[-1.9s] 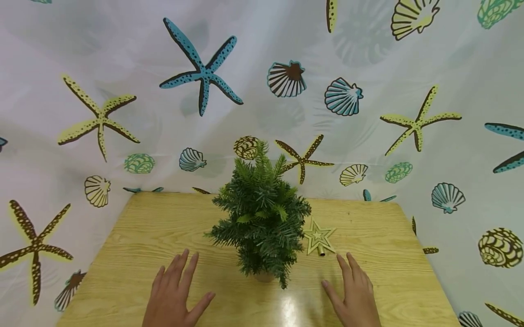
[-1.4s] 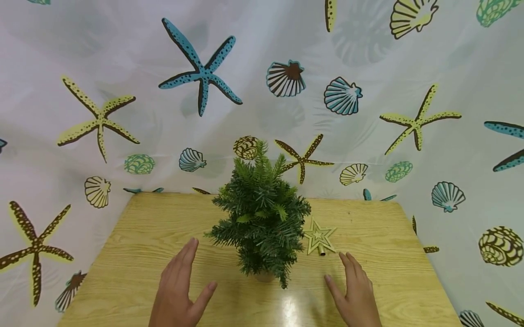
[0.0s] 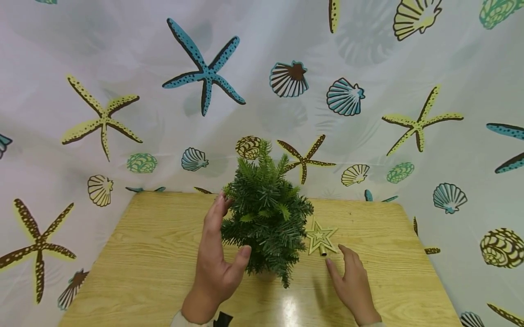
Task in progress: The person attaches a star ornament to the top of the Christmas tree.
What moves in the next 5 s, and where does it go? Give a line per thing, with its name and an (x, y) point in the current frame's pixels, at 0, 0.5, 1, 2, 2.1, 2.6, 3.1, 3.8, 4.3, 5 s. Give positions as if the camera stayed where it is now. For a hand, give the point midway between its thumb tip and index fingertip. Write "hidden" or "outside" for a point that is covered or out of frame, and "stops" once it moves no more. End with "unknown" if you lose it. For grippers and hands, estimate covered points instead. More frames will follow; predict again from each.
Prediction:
gold star tree topper: (320, 238) (320, 238) (320, 238) (320, 238) (320, 238) (319, 237) (320, 238) (323, 223) (334, 193) (340, 166)
left hand: (224, 217) (227, 203) (234, 192) (248, 171) (249, 169) (252, 167) (253, 168) (252, 172) stops
right hand: (312, 243) (312, 238) (310, 236) (309, 235) (308, 234) (304, 234) (305, 239) (308, 226) (319, 203) (326, 180)

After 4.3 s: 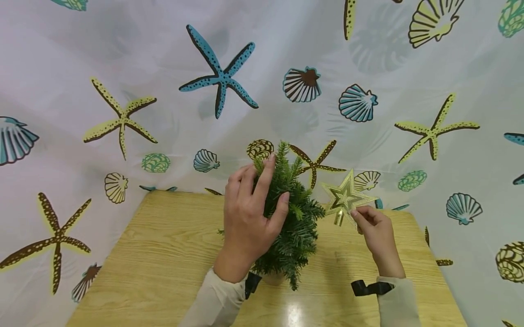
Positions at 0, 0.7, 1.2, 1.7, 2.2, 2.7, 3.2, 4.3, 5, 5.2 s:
gold star tree topper: (345, 198) (353, 170) (349, 146) (343, 128) (328, 107) (300, 94) (288, 99) (284, 114) (283, 119) (283, 119)
right hand: (328, 208) (336, 184) (334, 166) (329, 153) (318, 137) (296, 127) (285, 128) (280, 141) stops

